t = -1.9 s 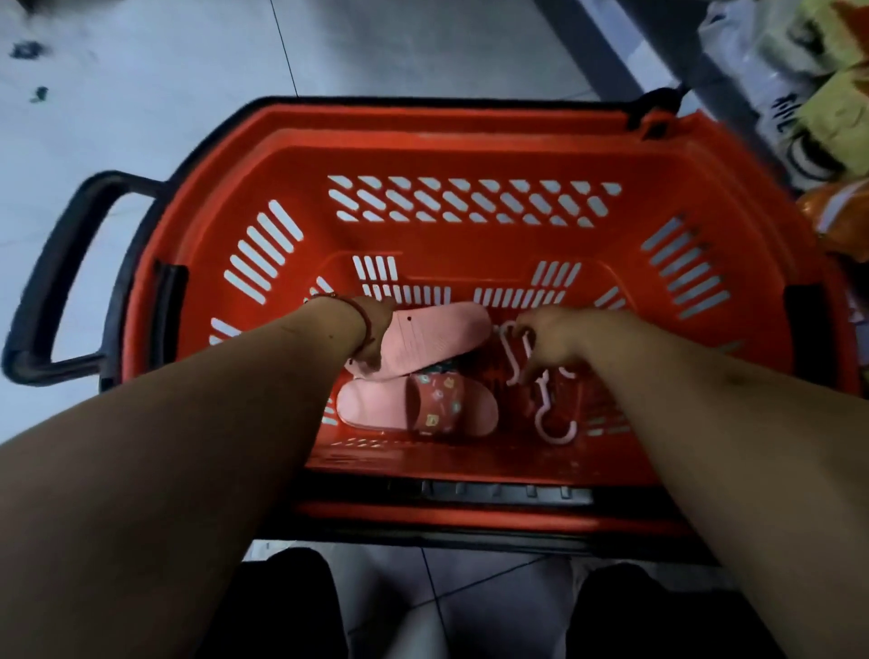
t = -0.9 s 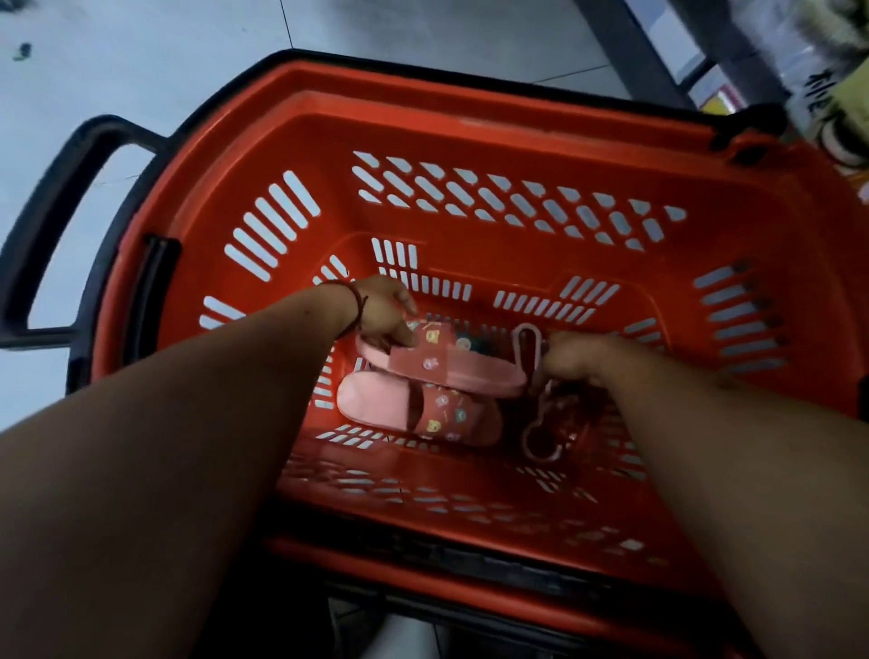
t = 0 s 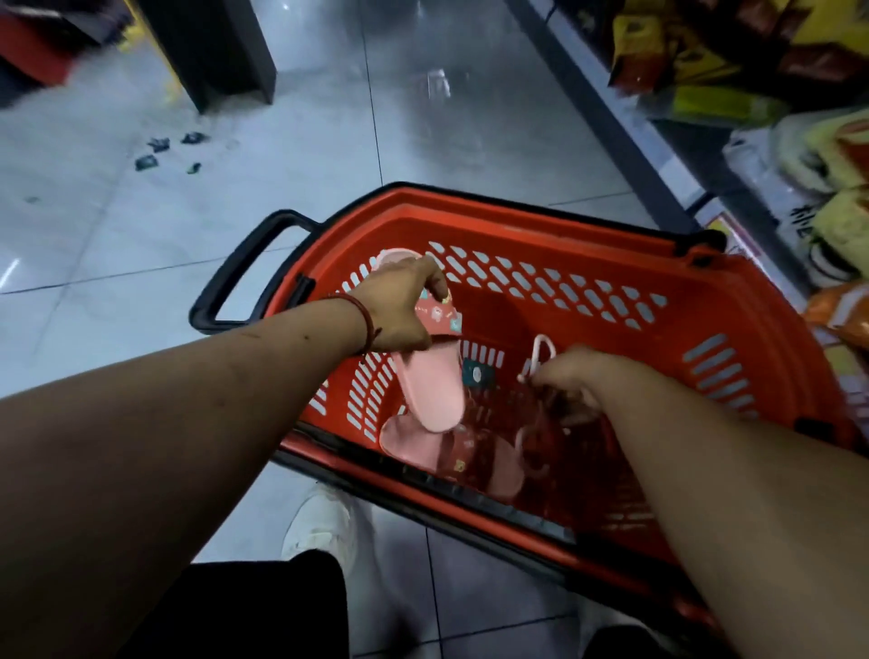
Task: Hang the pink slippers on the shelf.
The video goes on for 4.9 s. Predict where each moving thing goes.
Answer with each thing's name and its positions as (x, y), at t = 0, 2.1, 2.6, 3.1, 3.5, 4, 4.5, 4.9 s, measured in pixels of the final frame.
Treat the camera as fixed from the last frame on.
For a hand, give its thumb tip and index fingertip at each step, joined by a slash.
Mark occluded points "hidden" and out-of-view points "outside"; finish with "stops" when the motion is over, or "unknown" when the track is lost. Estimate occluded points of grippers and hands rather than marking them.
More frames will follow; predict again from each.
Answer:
pink slipper with cartoon strap and teal tag: (425, 347) (595, 250) (606, 275) (643, 320) (621, 284) (637, 174) (649, 176) (563, 220)
pink slipper with cartoon strap: (452, 455) (452, 455) (487, 428) (523, 400) (459, 370) (430, 361) (455, 350) (463, 265)
white plastic slipper hanger: (535, 397) (635, 266) (639, 297) (678, 336) (681, 270) (707, 152) (706, 175) (593, 247)
right hand: (531, 386)/(535, 389) (615, 241)/(621, 241) (618, 283)/(628, 279) (655, 320)/(667, 316) (661, 245)/(670, 238) (695, 121)/(695, 130) (697, 145)/(703, 154) (586, 219)/(593, 228)

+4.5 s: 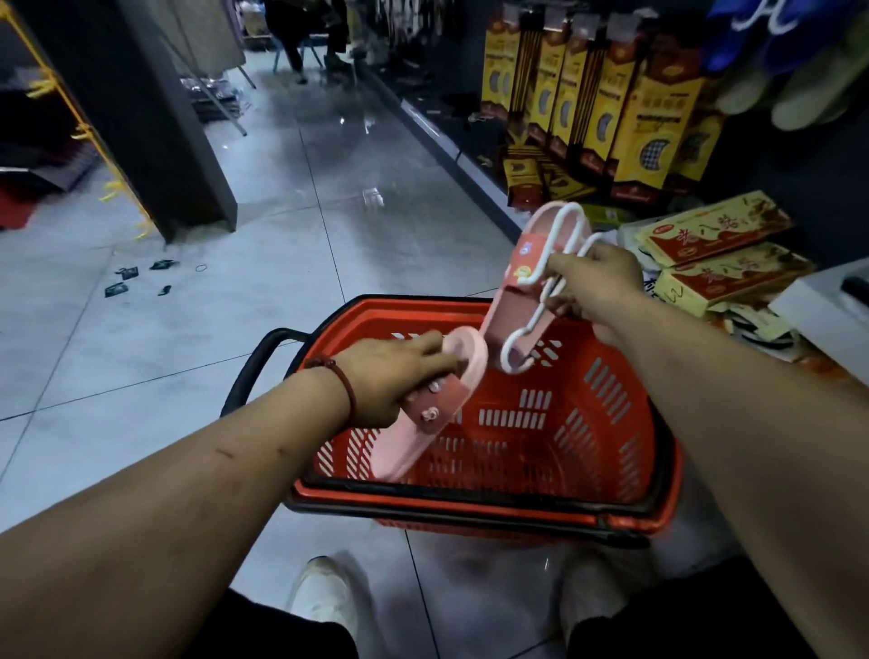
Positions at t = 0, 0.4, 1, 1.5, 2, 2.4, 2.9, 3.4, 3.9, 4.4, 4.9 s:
pink slipper with cartoon strap and teal tag: (527, 283) (470, 308) (469, 320) (472, 327) (495, 332) (490, 285) (474, 294) (411, 287) (409, 311) (438, 318) (408, 432)
pink slipper with cartoon strap: (429, 402) (427, 346) (420, 362) (418, 357) (441, 375) (434, 373) (398, 345) (385, 308) (384, 347) (371, 366) (402, 349)
white plastic slipper hanger: (553, 283) (504, 327) (524, 333) (538, 331) (535, 334) (532, 291) (524, 300) (487, 306) (485, 319) (488, 332) (489, 308)
left hand: (404, 395)/(457, 365) (411, 347)/(413, 294) (399, 344)/(421, 302) (400, 340)/(419, 295) (430, 368)/(462, 326) (409, 363)/(441, 323) (395, 332)/(393, 305) (354, 269)/(385, 264) (411, 349)/(403, 260) (372, 318)/(357, 292) (401, 351)/(382, 304)
right hand: (547, 266)/(553, 269) (497, 310)/(503, 314) (516, 312)/(519, 312) (524, 297)/(533, 318) (533, 307)/(530, 315) (534, 271)/(530, 280) (525, 278)/(517, 284) (464, 276)/(470, 280) (460, 291)/(465, 291) (482, 306)/(475, 318) (493, 287)/(491, 290)

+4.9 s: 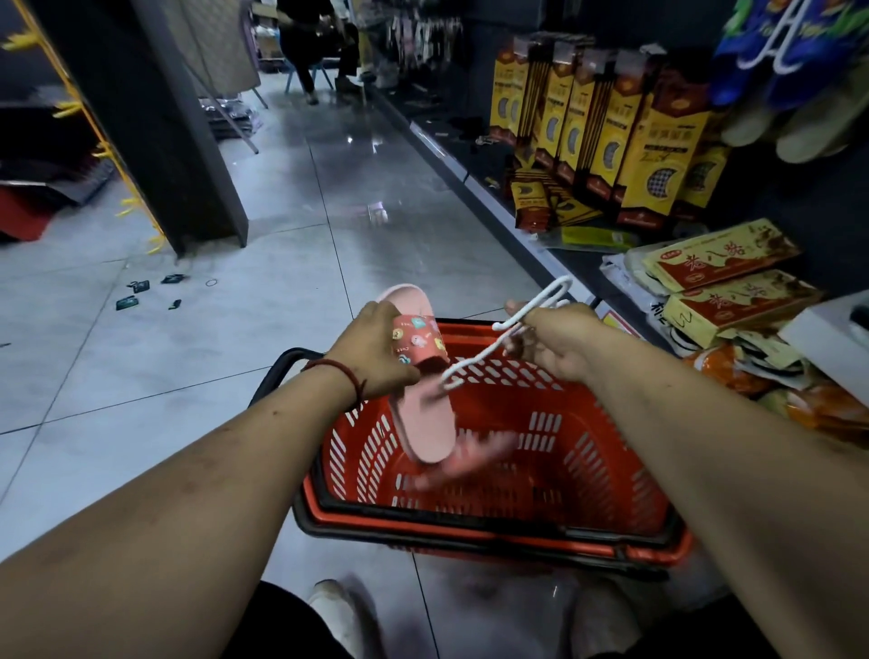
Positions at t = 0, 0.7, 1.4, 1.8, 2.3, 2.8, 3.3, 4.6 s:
pink slipper with cartoon strap and teal tag: (464, 459) (464, 459) (464, 459) (464, 459) (464, 459) (464, 459) (464, 459) (451, 443)
pink slipper with cartoon strap: (418, 372) (415, 400) (413, 395) (408, 388) (426, 361) (430, 362) (403, 358) (400, 401)
white plastic slipper hanger: (505, 334) (481, 323) (463, 330) (489, 322) (468, 343) (456, 308) (437, 318) (426, 371)
left hand: (418, 374)/(399, 327) (451, 320)/(452, 344) (441, 306)/(466, 305) (444, 364)/(424, 335) (433, 331)/(409, 312) (434, 348)/(408, 352) (425, 352)/(403, 357) (410, 391)/(405, 396)
right hand: (510, 313)/(508, 316) (487, 291)/(481, 328) (497, 338)/(513, 310) (492, 332)/(507, 346) (465, 348)/(490, 365) (453, 308)/(466, 332) (459, 362)/(460, 343) (474, 446)/(470, 450)

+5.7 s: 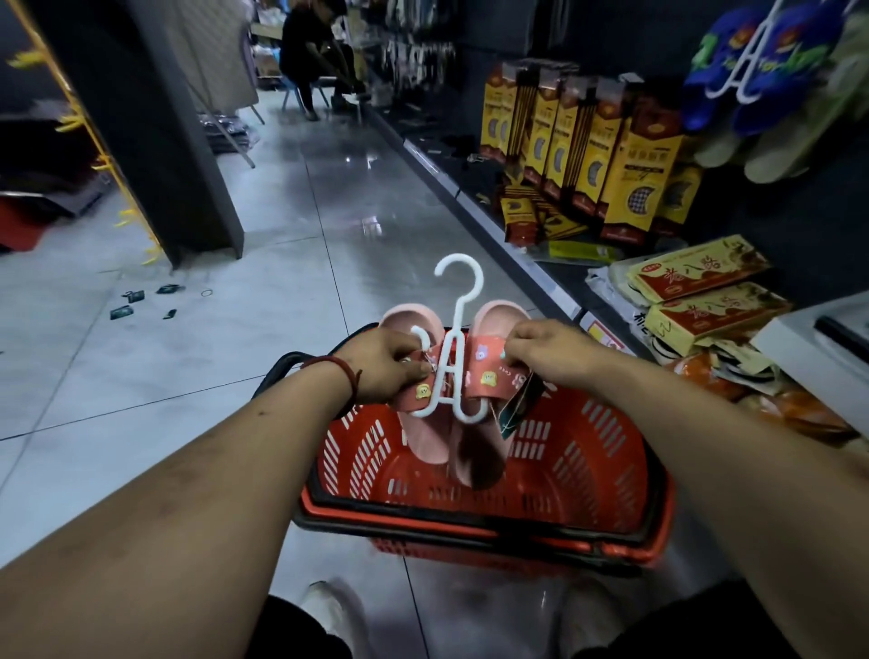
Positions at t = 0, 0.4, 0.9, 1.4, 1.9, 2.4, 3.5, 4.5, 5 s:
pink slipper with cartoon strap and teal tag: (490, 391) (473, 378) (478, 359) (586, 348) outside outside hidden hidden hidden
pink slipper with cartoon strap: (418, 383) (403, 362) (393, 364) (457, 346) (628, 256) outside hidden hidden hidden
white plastic slipper hanger: (455, 342) (436, 323) (438, 311) (528, 279) (826, 139) outside hidden hidden hidden
left hand: (432, 362)/(409, 376) (415, 350)/(402, 364) (416, 342)/(398, 350) (492, 322)/(451, 329) (708, 219)/(702, 212) outside unknown
right hand: (505, 350)/(508, 363) (472, 367)/(468, 342) (466, 343)/(471, 318) (560, 317)/(568, 322) (855, 213)/outside outside unknown

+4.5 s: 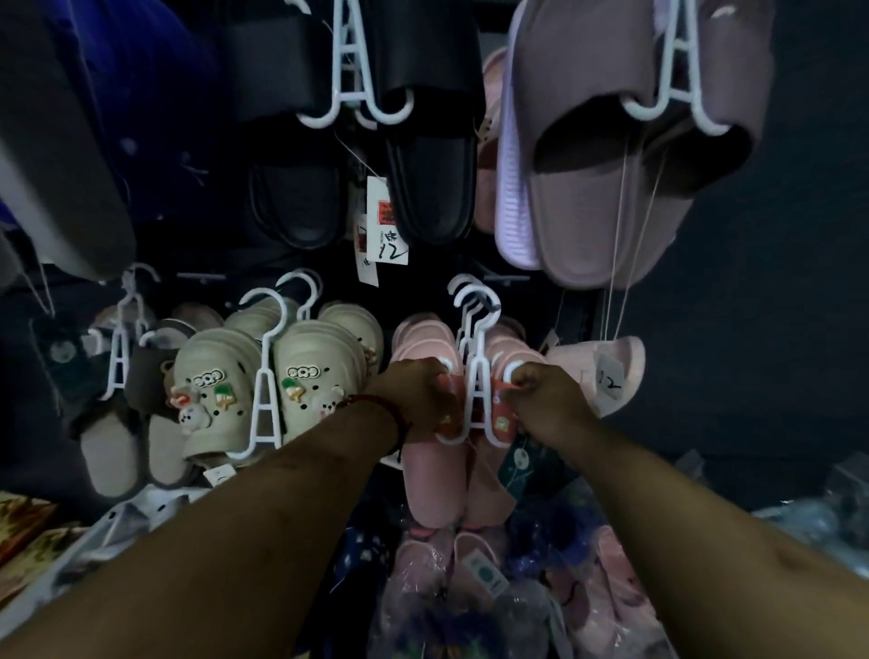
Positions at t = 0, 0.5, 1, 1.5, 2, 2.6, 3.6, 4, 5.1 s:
pink slipper with cartoon strap and teal tag: (501, 428) (520, 456) stops
white plastic slipper hanger: (478, 370) (486, 417) stops
left hand: (452, 399)/(440, 393) (416, 338)/(417, 338) (447, 292)/(444, 299) (449, 286)/(450, 288) (454, 287)/(454, 301) (458, 299)/(461, 304) (462, 316)/(468, 313) (436, 349)/(429, 328) (254, 287)/(266, 278)
right hand: (506, 390)/(508, 404) (521, 354)/(514, 361) unknown

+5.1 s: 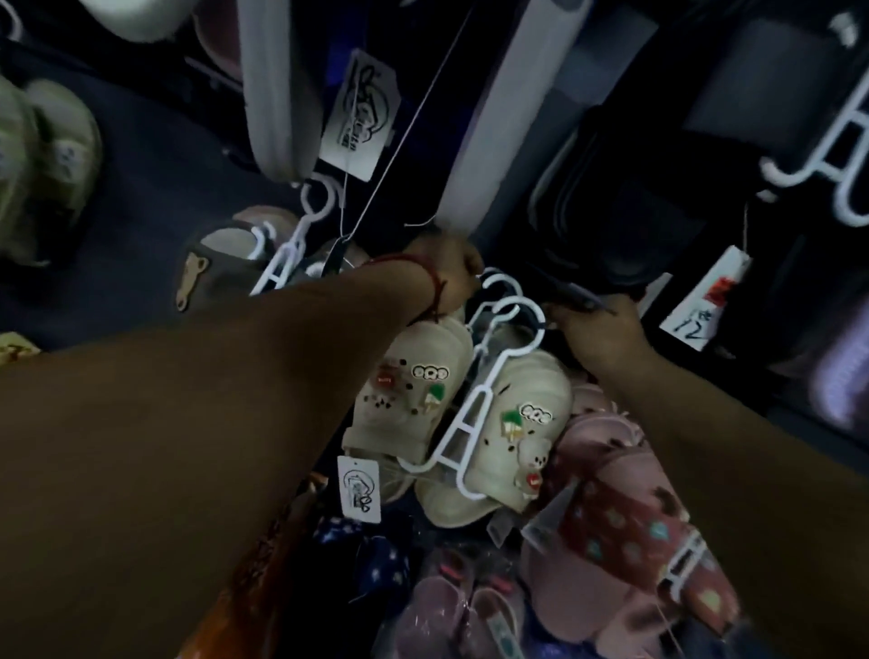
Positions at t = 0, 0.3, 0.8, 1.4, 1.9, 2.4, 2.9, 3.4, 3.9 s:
left hand: (477, 279)/(486, 273) (498, 276)/(503, 271) (492, 283)/(501, 281) (516, 308)/(520, 300) (516, 320)/(522, 309) (503, 323)/(494, 328) (522, 271)/(521, 267) outside/(813, 49) outside
right hand: (543, 304)/(546, 297) (540, 316)/(536, 318) (519, 319)/(522, 310) (542, 312)/(528, 311) (542, 327)/(536, 316) (536, 324)/(528, 315) (629, 315)/(610, 292) outside outside

